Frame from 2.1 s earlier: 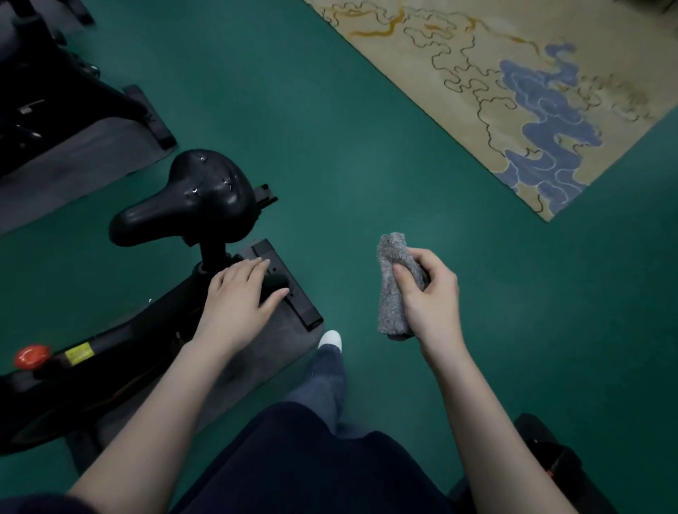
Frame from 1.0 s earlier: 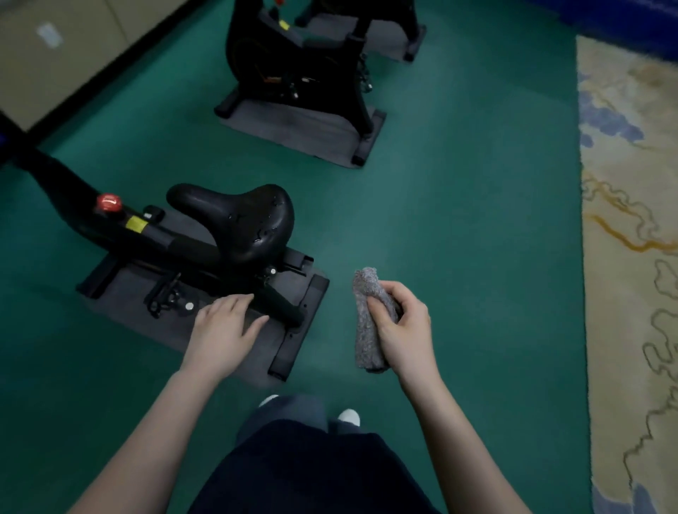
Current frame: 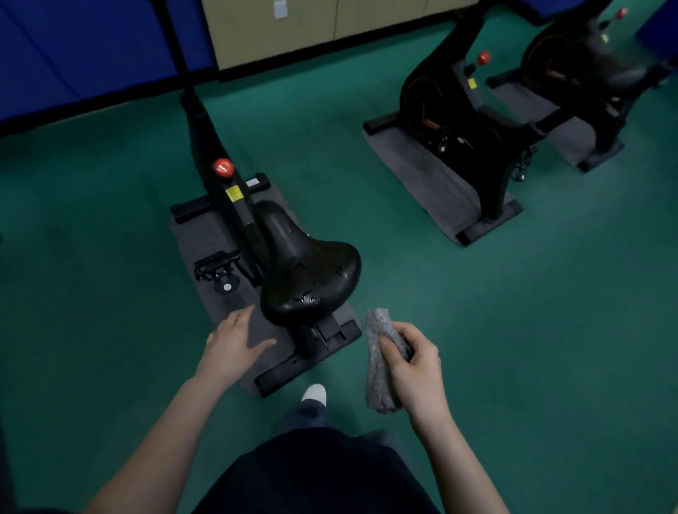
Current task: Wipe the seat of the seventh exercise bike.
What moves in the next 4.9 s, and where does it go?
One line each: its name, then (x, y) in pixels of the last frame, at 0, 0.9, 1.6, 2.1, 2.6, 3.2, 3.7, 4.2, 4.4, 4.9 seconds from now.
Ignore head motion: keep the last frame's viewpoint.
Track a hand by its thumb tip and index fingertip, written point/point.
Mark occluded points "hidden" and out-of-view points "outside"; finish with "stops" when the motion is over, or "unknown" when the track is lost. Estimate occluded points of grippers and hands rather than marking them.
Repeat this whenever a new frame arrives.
gray cleaning cloth: (382, 360) (326, 221) (285, 226) (262, 229) (249, 203) (303, 221) (328, 248) (333, 239) (344, 241) (360, 253)
left hand: (275, 336)/(251, 300) (300, 325)/(260, 292) (270, 306)/(265, 283) (268, 293)/(268, 279) (268, 292)/(266, 277) (268, 293)/(268, 279) (271, 294)/(268, 281) (273, 294)/(269, 280) (272, 293)/(268, 280) (278, 294)/(269, 281)
right hand: (382, 339)/(376, 331) (323, 216)/(316, 211) (301, 235)/(282, 234) (277, 234)/(259, 243) (263, 199)/(248, 202) (296, 218)/(291, 221) (343, 252)/(327, 247) (330, 236)/(321, 236) (341, 239)/(334, 241) (360, 252)/(356, 244)

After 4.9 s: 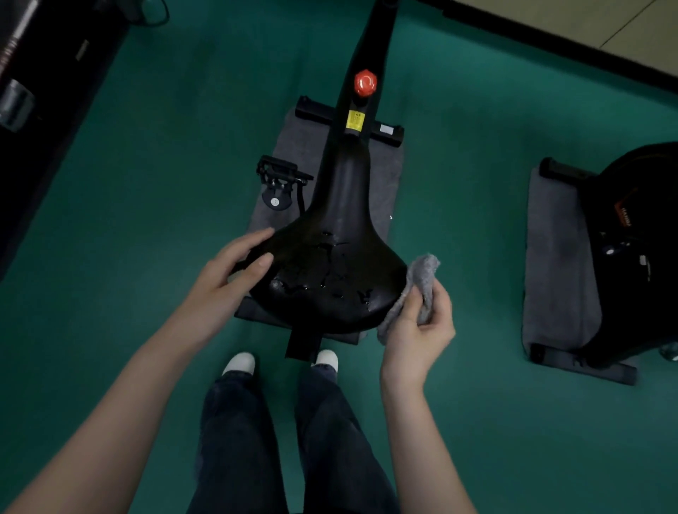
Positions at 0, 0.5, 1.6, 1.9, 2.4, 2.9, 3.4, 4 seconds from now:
gray cleaning cloth: (414, 293) (379, 300) (345, 261) (313, 239) (325, 256) (328, 239) (279, 208) (284, 272)
left hand: (269, 258)/(279, 232) (266, 279)/(276, 231) (261, 310)/(267, 230) (266, 310)/(267, 233) (266, 309)/(265, 233) (265, 309)/(265, 232) (258, 313)/(262, 234) (284, 318)/(251, 249)
right hand: (414, 292)/(418, 278) (373, 307)/(387, 288) (356, 275)/(362, 247) (316, 265)/(302, 230) (328, 266)/(330, 247) (333, 241)/(337, 229) (286, 212)/(276, 206) (271, 266)/(257, 259)

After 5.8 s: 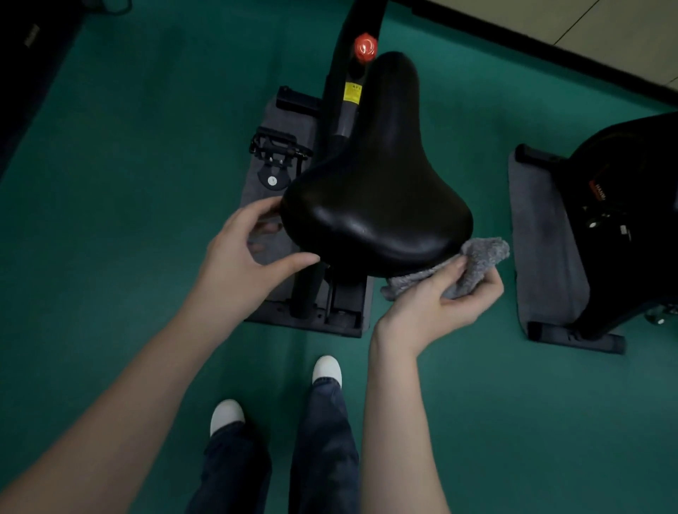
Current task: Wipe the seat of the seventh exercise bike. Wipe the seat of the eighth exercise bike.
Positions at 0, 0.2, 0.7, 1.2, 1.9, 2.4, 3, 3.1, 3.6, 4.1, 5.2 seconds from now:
gray cleaning cloth: hidden hidden hidden (296, 253) (310, 172) (280, 215) (313, 227) (319, 229) (437, 203) (494, 273) outside
left hand: (318, 256)/(291, 196) (311, 256)/(287, 198) (304, 249)/(285, 197) (274, 238)/(271, 197) (312, 252)/(287, 219) (364, 262)/(314, 240) (358, 259)/(316, 239) (358, 257)/(318, 239) (362, 266)/(319, 241) (340, 299)/(320, 264) outside

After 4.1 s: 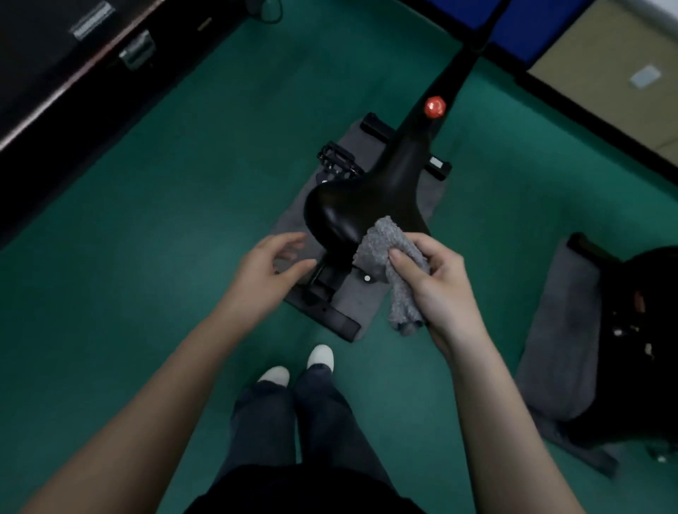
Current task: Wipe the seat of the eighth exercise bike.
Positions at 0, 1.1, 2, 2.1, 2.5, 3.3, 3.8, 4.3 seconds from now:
gray cleaning cloth: (394, 269) outside outside outside outside outside outside outside
left hand: (312, 262)/(308, 236) (517, 513)/(518, 462) outside outside/(659, 503) outside outside outside outside
right hand: (387, 250)/(380, 241) outside outside outside outside outside outside outside

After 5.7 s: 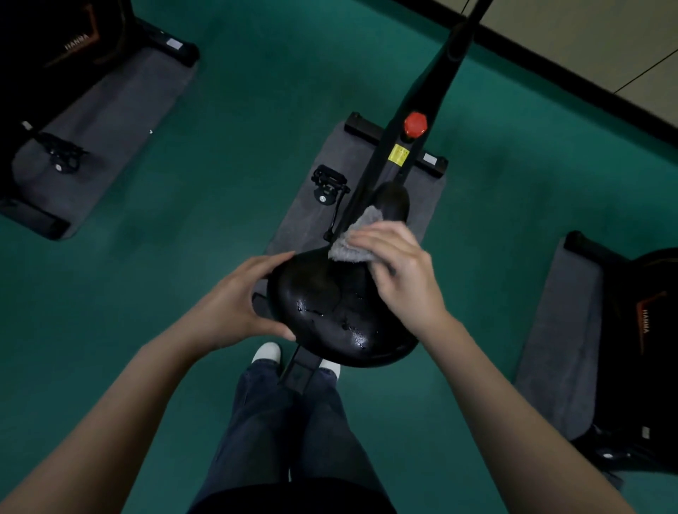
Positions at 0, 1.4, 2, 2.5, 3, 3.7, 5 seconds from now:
gray cleaning cloth: (357, 237) (412, 191) (412, 285) (425, 310) (425, 332) (411, 349) (379, 265)
right hand: (377, 253)/(355, 237) (414, 193)/(409, 182) (411, 288)/(404, 293) (422, 307)/(415, 297) (423, 334)/(420, 321) (410, 361)/(423, 343) (389, 272)/(388, 247)

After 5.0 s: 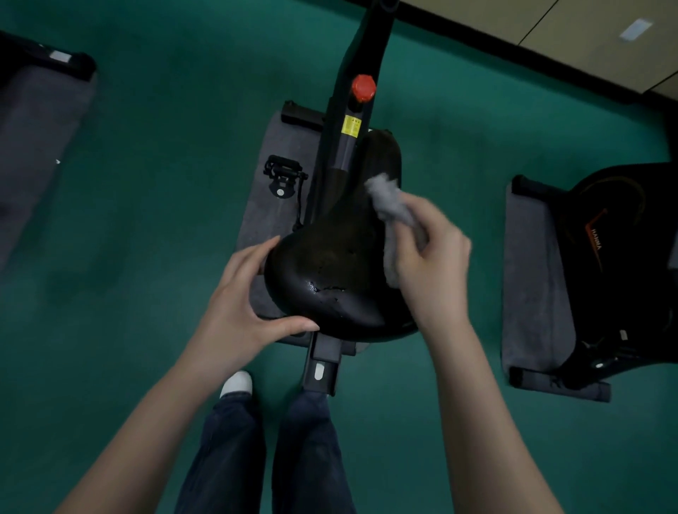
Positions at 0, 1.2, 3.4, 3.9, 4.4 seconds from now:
gray cleaning cloth: (393, 217) (313, 260) hidden hidden (346, 316)
left hand: (317, 331)/(287, 236) (317, 326)/(283, 233) (311, 328)/(283, 238) (293, 324)/(283, 239) (289, 323)/(279, 237)
right hand: (406, 221)/(397, 195) (315, 262)/(312, 239) unknown

